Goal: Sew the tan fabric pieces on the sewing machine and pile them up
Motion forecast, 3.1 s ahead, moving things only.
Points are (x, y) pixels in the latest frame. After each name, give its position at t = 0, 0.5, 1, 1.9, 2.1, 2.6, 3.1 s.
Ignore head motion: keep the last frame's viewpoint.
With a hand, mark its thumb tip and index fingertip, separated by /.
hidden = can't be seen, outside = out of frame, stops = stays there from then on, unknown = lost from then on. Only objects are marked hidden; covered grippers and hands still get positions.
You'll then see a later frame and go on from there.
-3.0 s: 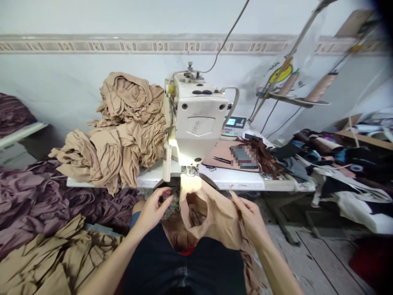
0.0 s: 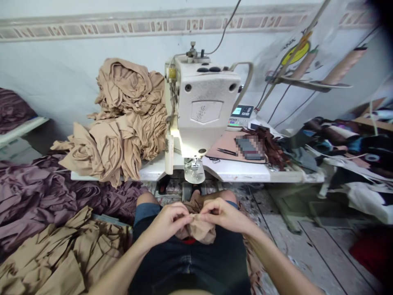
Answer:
tan fabric piece: (198, 229) (191, 213) (197, 190) (183, 188) (179, 191) (192, 223) (195, 238)
left hand: (193, 219)/(189, 224) (182, 195)/(185, 202) (188, 170)/(182, 171) (167, 182)/(164, 190) (168, 184)/(165, 193) (181, 214)/(180, 215) (195, 229)/(191, 234)
right hand: (198, 217)/(200, 224) (204, 196)/(202, 203) (206, 172)/(208, 181) (208, 192)/(205, 196) (184, 206)/(184, 204) (183, 228)/(198, 244) (199, 233)/(204, 243)

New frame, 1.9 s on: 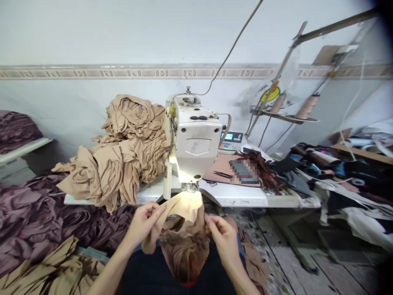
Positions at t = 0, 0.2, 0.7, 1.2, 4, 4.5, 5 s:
tan fabric piece: (181, 213) (177, 216) (190, 254) (194, 274) hidden hidden hidden
tan fabric piece: hidden hidden hidden hidden hidden (118, 182) (132, 233)
left hand: (166, 207)/(162, 215) (167, 209)/(163, 218) (179, 244)/(178, 244) (194, 262)/(190, 270) (108, 194)/(113, 193) (125, 171)/(124, 176) (160, 250)/(156, 253)
right hand: (207, 218)/(204, 223) (182, 234)/(182, 231) (181, 260)/(197, 281) (198, 267)/(204, 281) unknown

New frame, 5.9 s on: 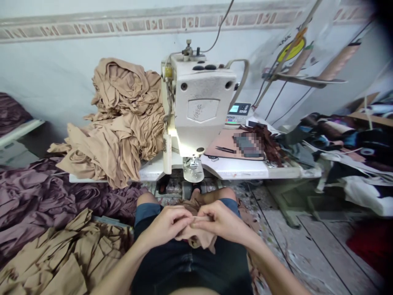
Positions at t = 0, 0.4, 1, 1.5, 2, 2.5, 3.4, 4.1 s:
tan fabric piece: (199, 236) (201, 255) (193, 221) (195, 206) (202, 188) (197, 187) (195, 216) (196, 229)
left hand: (192, 219)/(193, 226) (209, 254)/(206, 249) (185, 207)/(189, 201) (182, 186)/(185, 192) (186, 166)/(181, 166) (180, 165)/(176, 169) (183, 216)/(179, 219) (189, 211)/(191, 204)
right hand: (191, 227)/(203, 230) (204, 239)/(208, 247) (203, 202)/(204, 211) (206, 185)/(206, 192) (210, 168)/(211, 175) (213, 173)/(212, 182) (190, 220)/(208, 231) (203, 210)/(207, 222)

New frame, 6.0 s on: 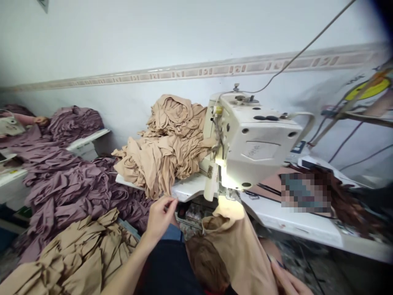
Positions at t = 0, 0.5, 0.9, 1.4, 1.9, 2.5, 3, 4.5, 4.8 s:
tan fabric piece: hidden (146, 176) (204, 247) (227, 292) (232, 283) (231, 259) (234, 229) (220, 246) outside
left hand: (176, 201)/(177, 205) (148, 174)/(148, 177) (219, 282)/(219, 282) (210, 264)/(217, 268) (227, 264)/(218, 267) (217, 231)/(221, 238) (223, 200)/(216, 203) (214, 263)/(203, 262) (225, 289)/(228, 268)

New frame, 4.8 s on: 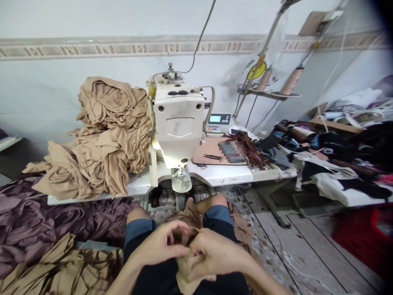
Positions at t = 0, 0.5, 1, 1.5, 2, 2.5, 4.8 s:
tan fabric piece: (190, 266) (188, 241) (183, 228) (186, 231) (186, 216) (190, 198) hidden
left hand: (186, 254)/(188, 236) (179, 226)/(183, 218) (174, 210)/(181, 210) (172, 213)/(178, 214) (174, 192)/(174, 201) (177, 176)/(169, 178) (168, 216)/(170, 213)
right hand: (184, 274)/(211, 262) (191, 219)/(195, 230) (191, 207)/(188, 214) (194, 209)/(192, 217) (192, 186)/(195, 195) (195, 174)/(197, 183) (163, 254)/(170, 257)

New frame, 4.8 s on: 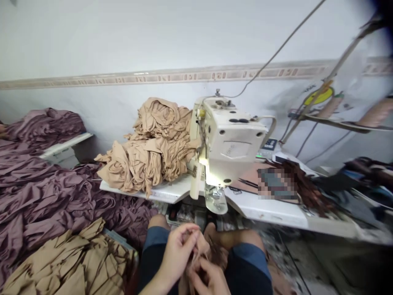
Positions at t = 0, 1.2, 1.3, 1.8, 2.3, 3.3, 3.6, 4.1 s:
tan fabric piece: (198, 258) (217, 244) (216, 237) (218, 227) (222, 216) (209, 250) (213, 288) (217, 275)
left hand: (199, 232)/(199, 229) (202, 223)/(207, 229) (203, 216)/(206, 226) (209, 199)/(202, 203) (215, 189)/(206, 188) (195, 237)/(189, 245) (211, 251)/(208, 261) (209, 254)/(205, 262)
right hand: (187, 272)/(192, 279) (232, 233)/(230, 243) (232, 225)/(230, 234) (235, 204)/(236, 216) (236, 197)/(235, 205) (212, 243)/(220, 260) (202, 293)/outside (228, 254)/(232, 273)

